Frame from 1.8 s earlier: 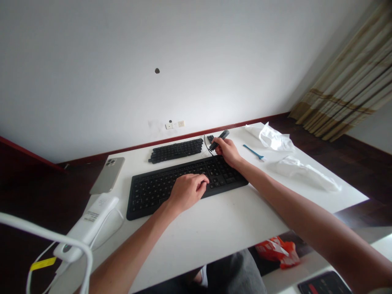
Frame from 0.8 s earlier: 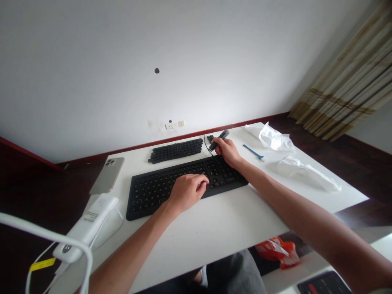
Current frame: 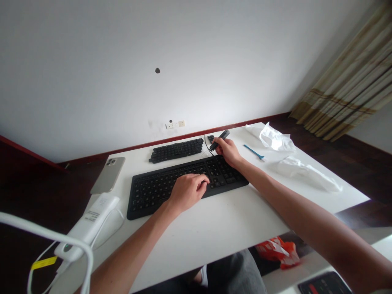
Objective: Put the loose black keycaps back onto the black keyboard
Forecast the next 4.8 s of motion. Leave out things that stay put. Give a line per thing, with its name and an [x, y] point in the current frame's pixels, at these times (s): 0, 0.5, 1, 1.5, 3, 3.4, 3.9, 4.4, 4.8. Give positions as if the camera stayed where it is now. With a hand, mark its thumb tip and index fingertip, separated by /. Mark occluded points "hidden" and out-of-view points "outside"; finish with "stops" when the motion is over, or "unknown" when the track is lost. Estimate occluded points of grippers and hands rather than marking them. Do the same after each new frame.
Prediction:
black utility knife: [220, 140] [220, 140] [220, 139] [220, 140] [219, 140] [228, 145] [249, 179] [242, 171] [234, 168]
left hand: [204, 183]/[208, 184] [204, 183]/[208, 185] [204, 183]/[208, 185] [204, 183]/[208, 185] [209, 186]/[210, 184] [219, 189]/[218, 183] [219, 187]/[218, 184] [218, 187]/[217, 184] [219, 187]/[220, 181]
right hand: [215, 139]/[216, 145] [214, 139]/[216, 146] [214, 139]/[217, 146] [214, 138]/[216, 146] [213, 139]/[215, 147] [218, 148]/[221, 152] [235, 181]/[236, 182] [227, 176]/[229, 180] [223, 177]/[226, 181]

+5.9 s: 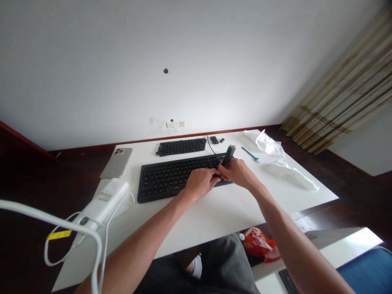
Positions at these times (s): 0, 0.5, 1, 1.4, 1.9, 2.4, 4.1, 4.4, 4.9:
black utility knife: [228, 158] [230, 162] [228, 158] [231, 159] [224, 170] [239, 184] [188, 147] stops
small black keycap: hidden hidden hidden hidden hidden hidden [222, 169] [227, 143] [227, 143]
left hand: [220, 179]/[219, 176] [220, 180]/[219, 176] [220, 179]/[220, 178] [220, 181]/[220, 177] [221, 180]/[217, 179] [221, 181]/[220, 177] [194, 153]/[195, 157] stops
right hand: [221, 168]/[224, 178] [221, 171]/[226, 182] [220, 170]/[221, 177] [222, 170]/[224, 178] [219, 174]/[218, 178] [225, 182]/[223, 181] [223, 170]/[220, 171] [228, 143]/[226, 144] [229, 142]/[227, 142]

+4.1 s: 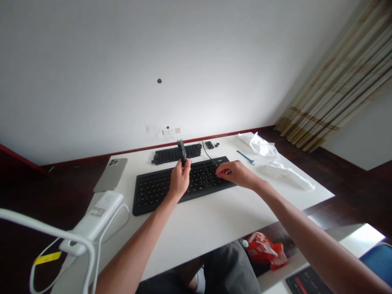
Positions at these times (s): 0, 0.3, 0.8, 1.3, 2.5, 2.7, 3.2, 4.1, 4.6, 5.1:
black utility knife: [183, 154] [183, 153] [182, 153] [183, 153] [183, 152] [186, 153] [201, 161] [201, 157] stops
small black keycap: [217, 174] [222, 147] [222, 147] [221, 145] [219, 144] [220, 144] [221, 143] [219, 144] stops
left hand: [189, 160]/[191, 163] [189, 160]/[192, 164] [190, 161]/[192, 165] [191, 161]/[192, 165] [191, 161]/[193, 165] [193, 162]/[194, 165] [202, 169]/[199, 172] [199, 166]/[198, 168] stops
right hand: [219, 174]/[217, 176] [223, 148]/[222, 148] [224, 146]/[222, 146] [223, 147]/[220, 147] [220, 145]/[220, 144] [214, 147]/[215, 147] [199, 167]/[196, 160] [219, 146]/[218, 143] [219, 144]/[216, 145] [218, 144]/[216, 145]

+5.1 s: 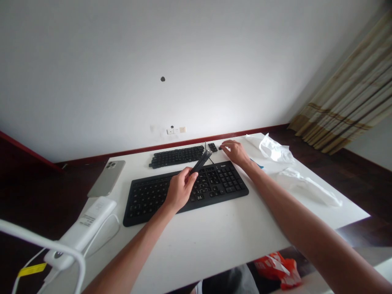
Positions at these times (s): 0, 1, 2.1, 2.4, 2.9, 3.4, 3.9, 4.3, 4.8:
small black keycap: [222, 148] [219, 153] [218, 158] stops
small black keycap: [220, 148] hidden [214, 157] stops
small black keycap: [222, 146] [222, 146] [222, 146] [216, 155] stops
right hand: [222, 147]/[219, 147] [223, 154]/[220, 155] [221, 157]/[219, 157] [219, 156]/[217, 157] [219, 154]/[217, 155] [219, 157]/[218, 157] [222, 157]/[219, 158] [221, 157]/[218, 156] [218, 157]/[219, 157]

